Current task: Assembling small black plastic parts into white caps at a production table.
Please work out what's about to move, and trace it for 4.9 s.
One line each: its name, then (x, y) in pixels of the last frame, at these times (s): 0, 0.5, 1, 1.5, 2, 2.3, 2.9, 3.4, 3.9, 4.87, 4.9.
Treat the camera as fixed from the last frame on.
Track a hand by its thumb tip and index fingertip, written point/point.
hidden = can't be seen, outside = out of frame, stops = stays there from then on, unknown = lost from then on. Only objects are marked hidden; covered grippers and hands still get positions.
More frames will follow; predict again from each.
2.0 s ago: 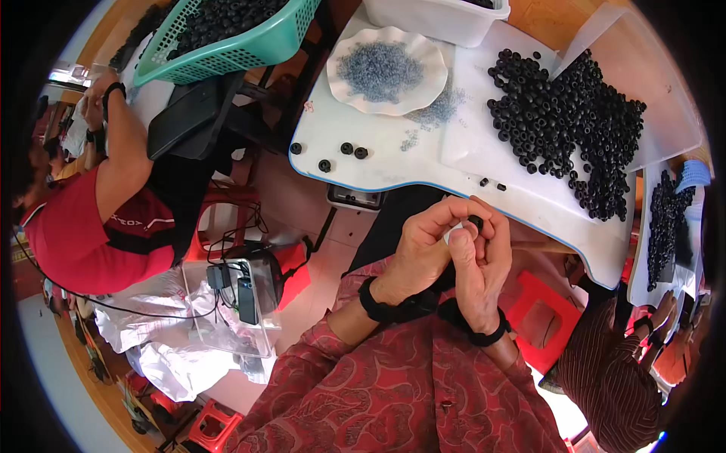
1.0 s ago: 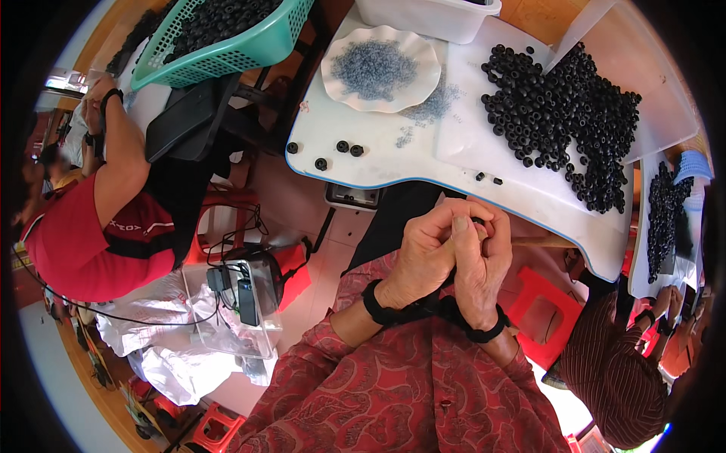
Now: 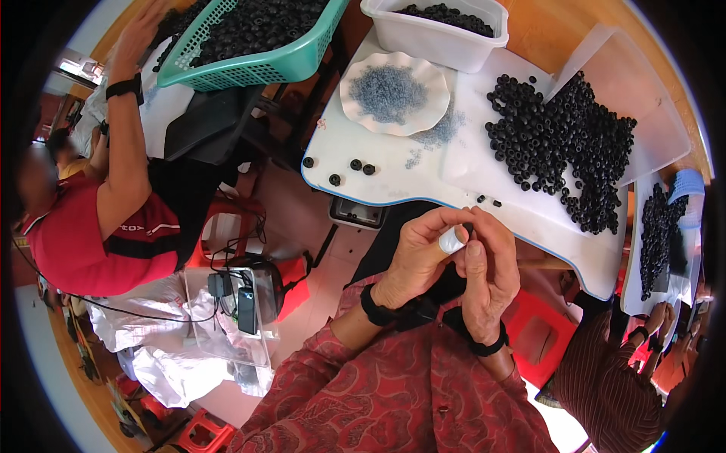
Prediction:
black plastic wheel-shaped cap: (467, 228) (485, 230) (492, 234) (492, 241) hidden hidden hidden hidden hidden hidden hidden
left hand: (460, 233)/(473, 219) (482, 243)/(489, 217) (487, 246)/(494, 222) (490, 253)/(499, 230) (495, 214)/(505, 210) (494, 17)/(499, 22) (460, 180)/(465, 171) (472, 200)/(479, 189) (495, 166)/(499, 154) (474, 192)/(486, 177) (474, 195)/(486, 179)
right hand: (473, 246)/(485, 214) (496, 238)/(494, 220) (505, 242)/(501, 228) (500, 245)/(494, 243) (509, 241)/(501, 242) (503, 246)/(496, 248) (509, 225)/(512, 222) (498, 208)/(501, 200) stops

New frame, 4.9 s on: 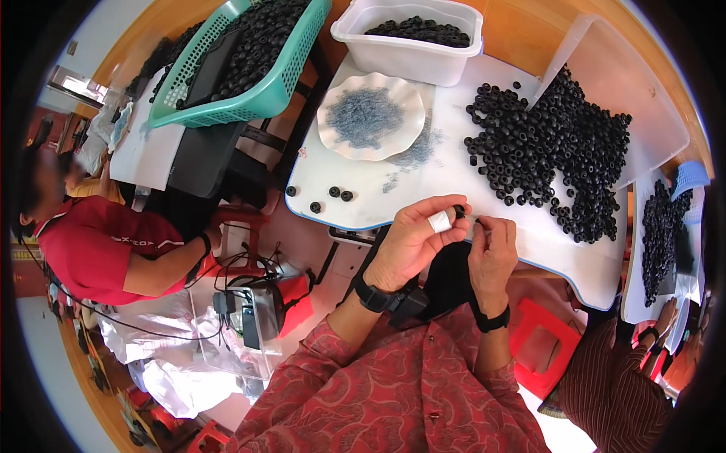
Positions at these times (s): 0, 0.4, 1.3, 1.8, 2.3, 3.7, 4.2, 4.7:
black plastic wheel-shaped cap: (458, 212) (437, 222) (410, 215) (421, 220) (430, 231) (439, 244) stops
left hand: (447, 216)/(461, 198) (428, 225)/(440, 208) (401, 220)/(410, 202) (409, 225)/(421, 206) (420, 233)/(431, 217) (430, 243)/(442, 234) (423, 239)/(438, 228) (425, 239)/(440, 228)
right hand: (482, 226)/(484, 220) (484, 227)/(487, 220) (447, 167)/(450, 167) (439, 228)/(440, 228) (442, 238)/(443, 236) (454, 243)/(455, 244) (481, 222)/(486, 221) (481, 228)/(483, 219)

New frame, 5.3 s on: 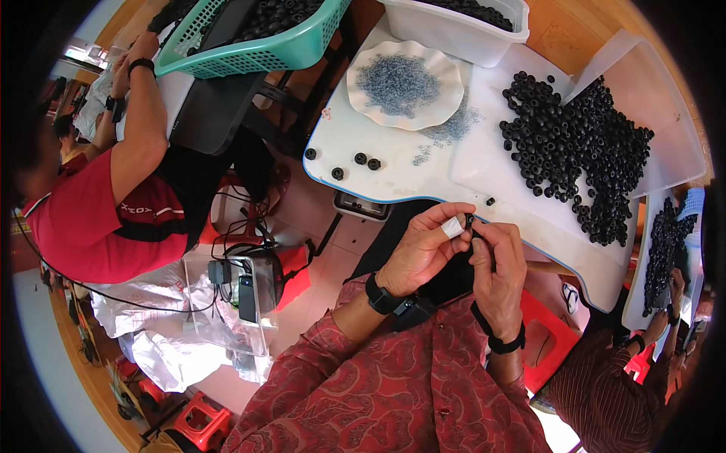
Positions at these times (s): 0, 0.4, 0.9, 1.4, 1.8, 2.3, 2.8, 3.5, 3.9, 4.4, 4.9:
black plastic wheel-shaped cap: (468, 220) (470, 221) (470, 229) (467, 227) (465, 226) (464, 225) (465, 222) (473, 225) (476, 227) stops
right hand: (478, 242)/(479, 226) (480, 242)/(479, 226) (480, 245)/(478, 232) (480, 240)/(475, 229) (480, 242)/(473, 229) (480, 240)/(474, 226) (492, 239)/(486, 225) (494, 239)/(491, 224) (490, 235)/(490, 220) stops

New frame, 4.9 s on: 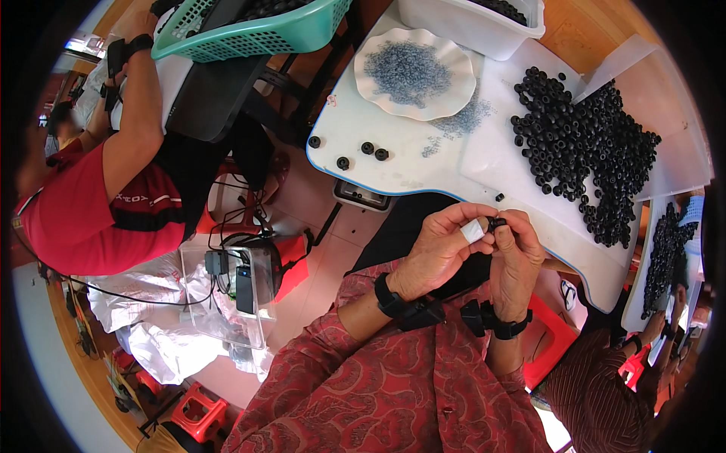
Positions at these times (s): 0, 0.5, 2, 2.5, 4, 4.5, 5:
black plastic wheel-shaped cap: (491, 224) (491, 224) (493, 227) (491, 226) hidden hidden (472, 228)
left hand: (479, 225)/(492, 210) (480, 225)/(492, 210) (481, 229)/(489, 214) (478, 226)/(485, 216) (484, 234)/(487, 224) (480, 229)/(486, 225) (454, 220)/(472, 219)
right hand: (501, 230)/(503, 217) (498, 229)/(500, 217) (494, 235)/(499, 224) (491, 234)/(495, 223) (481, 242)/(490, 236) (488, 245)/(489, 234) (490, 247)/(492, 232)

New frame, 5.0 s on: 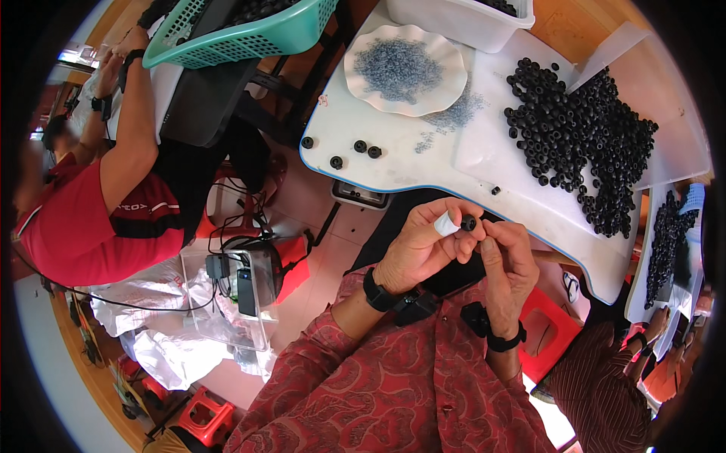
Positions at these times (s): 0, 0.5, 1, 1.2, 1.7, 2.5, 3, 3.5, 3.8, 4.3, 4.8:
black plastic wheel-shaped cap: (467, 223) (467, 225) (471, 227) (470, 226) (480, 232) (475, 224) (500, 234) (504, 243) (507, 254) (510, 265) (510, 278)
left hand: (449, 215)/(467, 214) (448, 219)/(467, 219) (456, 223)/(466, 225) (454, 222)/(461, 226) (469, 241)/(482, 231) (466, 227)/(477, 215) (492, 248)/(504, 219) (499, 258)/(510, 230) (499, 265)/(512, 244) (500, 274)/(516, 257) (505, 289)/(521, 272)
right hand: (487, 241)/(488, 226) (488, 243)/(489, 229) (482, 252)/(488, 239) (478, 254)/(489, 234) (440, 243)/(481, 206) (469, 241)/(494, 208) (506, 243)/(510, 228) (512, 252)/(513, 240) (516, 258)/(514, 252) (526, 265)/(512, 267) (526, 274)/(504, 280)

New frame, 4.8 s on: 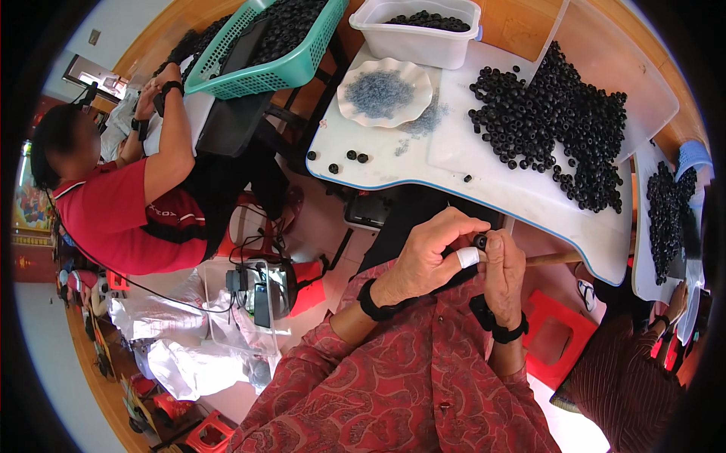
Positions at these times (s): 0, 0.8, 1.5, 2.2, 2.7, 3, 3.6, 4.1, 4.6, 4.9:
black plastic wheel-shaped cap: (481, 241) (483, 251) (478, 241) (468, 173) hidden hidden hidden hidden hidden hidden
left hand: (477, 251)/(486, 229) (477, 255)/(486, 244) (474, 250)/(485, 232) (458, 170)/(467, 161) (412, 15)/(420, 16) (403, 111)/(410, 105) (410, 148)/(414, 140) stops
right hand: (495, 234)/(480, 250) (495, 250)/(488, 263) (493, 240)/(485, 257) (481, 222)/(477, 239) (472, 229)/(469, 244) (467, 219)/(462, 224) (449, 218)/(451, 220) stops

